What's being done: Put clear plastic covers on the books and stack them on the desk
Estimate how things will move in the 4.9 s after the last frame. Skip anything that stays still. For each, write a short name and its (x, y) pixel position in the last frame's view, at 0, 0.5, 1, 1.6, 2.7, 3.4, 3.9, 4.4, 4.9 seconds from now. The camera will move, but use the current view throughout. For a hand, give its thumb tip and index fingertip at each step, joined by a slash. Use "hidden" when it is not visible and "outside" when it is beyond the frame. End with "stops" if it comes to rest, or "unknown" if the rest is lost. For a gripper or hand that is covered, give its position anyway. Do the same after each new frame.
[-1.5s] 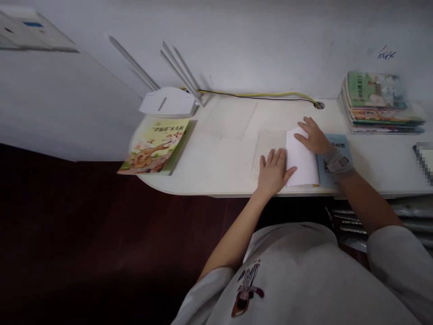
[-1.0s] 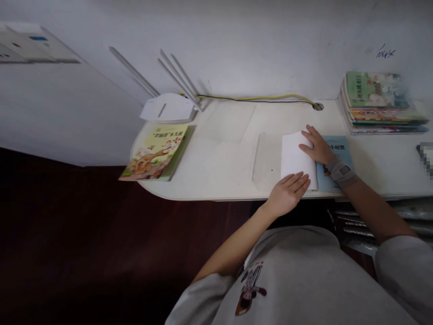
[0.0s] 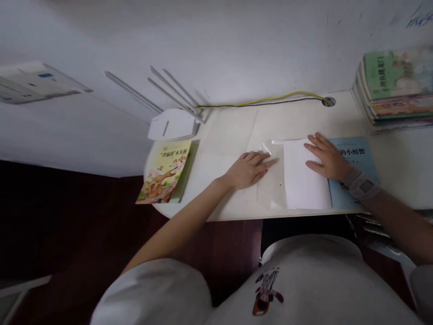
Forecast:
blue picture book: (329, 173) (328, 173) (329, 173) (332, 175) (328, 173) (334, 187) (327, 175) (324, 174) (325, 177)
clear plastic book cover: (275, 176) (274, 178) (273, 176) (276, 175) (273, 176) (287, 179) (323, 161) (321, 161) (322, 169)
left hand: (266, 172)/(276, 162) (277, 159)/(284, 145) (268, 157)/(270, 145) (316, 204)/(327, 189) (277, 195)/(262, 176) (288, 210)/(278, 177) (300, 168)/(279, 145) unknown
right hand: (307, 162)/(302, 146) (305, 163)/(299, 146) (306, 163)/(300, 147) (306, 164)/(303, 147) (302, 168)/(300, 149) (324, 209)/(320, 184) (368, 164)/(359, 150) (373, 165)/(363, 150) (341, 166)/(347, 145)

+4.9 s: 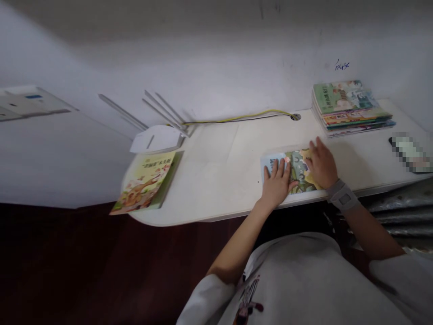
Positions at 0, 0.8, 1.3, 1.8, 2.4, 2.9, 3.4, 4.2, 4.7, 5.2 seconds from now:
blue picture book: (294, 172) (299, 167) (293, 166) (294, 167) (291, 166) (289, 165) (291, 163) (291, 167) stops
left hand: (294, 180)/(290, 163) (272, 149)/(269, 151) (264, 149)/(262, 148) (297, 160)/(288, 149) (290, 160)/(285, 149) (270, 158)/(260, 152) (268, 152)/(267, 144) (266, 152)/(264, 152) (291, 159)/(290, 151) (285, 159)/(283, 150)
right hand: (304, 162)/(306, 145) (318, 145)/(320, 148) (312, 144)/(309, 140) (312, 140)/(310, 136) (291, 162)/(289, 149) (299, 159)/(297, 148) (303, 149)/(299, 143) (303, 145)/(310, 151) (303, 146)/(307, 146) (300, 162)/(301, 148)

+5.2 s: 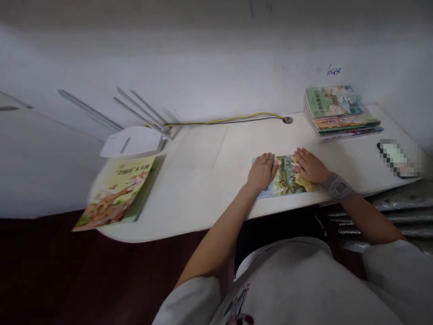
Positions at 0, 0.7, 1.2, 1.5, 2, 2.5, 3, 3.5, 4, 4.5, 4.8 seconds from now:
blue picture book: (286, 175) (283, 177) (287, 203) (292, 201) (336, 99) stops
clear plastic book cover: (286, 175) (283, 177) (287, 203) (292, 201) (336, 99) stops
clear plastic book cover: (197, 149) (197, 149) (197, 149) (197, 149) (197, 149) (197, 149) (197, 149) (193, 155) (219, 171) (261, 170) (258, 170)
left hand: (277, 165)/(275, 156) (257, 155)/(254, 162) (254, 222)/(256, 228) (267, 213)/(262, 208) (309, 110)/(308, 104) (314, 105)/(306, 100) (279, 127)/(275, 116) (195, 161)/(186, 156) (210, 178)/(214, 168) (288, 222)/(296, 204) (267, 193)/(256, 178)
right hand: (293, 168)/(293, 154) (289, 169)/(292, 154) (288, 191)/(287, 171) (301, 183)/(295, 168) (317, 169)/(314, 163) (318, 168)/(314, 162) (319, 170)/(316, 163) (321, 172)/(319, 164) (288, 190)/(283, 178) (311, 163)/(315, 153) (293, 170)/(295, 154)

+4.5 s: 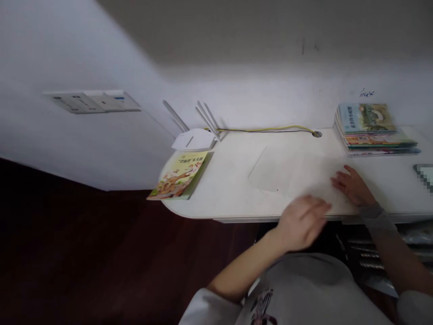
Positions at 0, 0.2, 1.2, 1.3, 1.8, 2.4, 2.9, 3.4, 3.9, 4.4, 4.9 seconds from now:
yellow-green picture book: (181, 175) (181, 175) (158, 188) (178, 185) (272, 169) (276, 180) (280, 174) (289, 176) (285, 180) (289, 183) (293, 184)
clear plastic book cover: (291, 173) (290, 172) (309, 176) (309, 176) (309, 176) (309, 176) (309, 176) (309, 176) (330, 176) (330, 179) (331, 180)
left hand: (318, 220)/(326, 204) (294, 196)/(285, 181) (188, 179)/(179, 174) unknown
right hand: (339, 173)/(342, 165) (321, 178)/(323, 163) (297, 205)/(292, 190) unknown

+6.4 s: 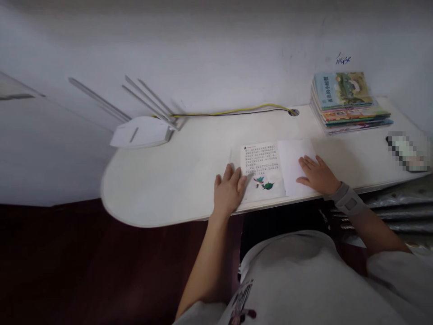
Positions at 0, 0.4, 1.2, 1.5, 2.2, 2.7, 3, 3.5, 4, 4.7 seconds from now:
yellow-green picture book: (279, 170) (286, 166) (285, 168) (286, 167) (285, 167) (295, 165) (294, 164) (308, 163) (300, 163) (301, 164)
clear plastic book cover: (240, 167) (242, 166) (239, 167) (238, 167) (248, 168) (248, 168) (248, 168) (248, 168) (250, 172) (246, 174)
left hand: (243, 177)/(241, 169) (250, 180)/(246, 168) (245, 179)/(246, 169) (243, 179)/(244, 170) (248, 155)/(259, 163) (272, 165)/(266, 147) (267, 161)/(263, 150) unknown
right hand: (297, 178)/(298, 161) (293, 183)/(291, 165) (291, 181)/(291, 162) (289, 176)/(292, 160) (290, 187)/(286, 176) (322, 169)/(320, 157) (322, 172)/(320, 168) (289, 162)/(282, 148) (275, 169)/(273, 159) (272, 169)/(271, 160)

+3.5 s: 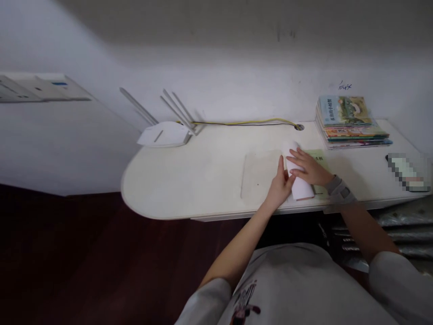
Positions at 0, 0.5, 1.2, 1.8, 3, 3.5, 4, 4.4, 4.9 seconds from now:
yellow-green picture book: (309, 173) (302, 173) (303, 174) (302, 175) (303, 176) (304, 177) (303, 177) (300, 177) (299, 178)
clear plastic book cover: (262, 176) (257, 175) (255, 177) (255, 176) (256, 175) (256, 175) (255, 175) stops
right hand: (291, 171)/(286, 158) (278, 177)/(276, 168) (275, 176)/(274, 168) (275, 168)/(278, 155) (274, 172)/(279, 161) (273, 167)/(276, 157) (273, 164)/(275, 157) (279, 171)/(282, 154) (276, 178)/(280, 161)

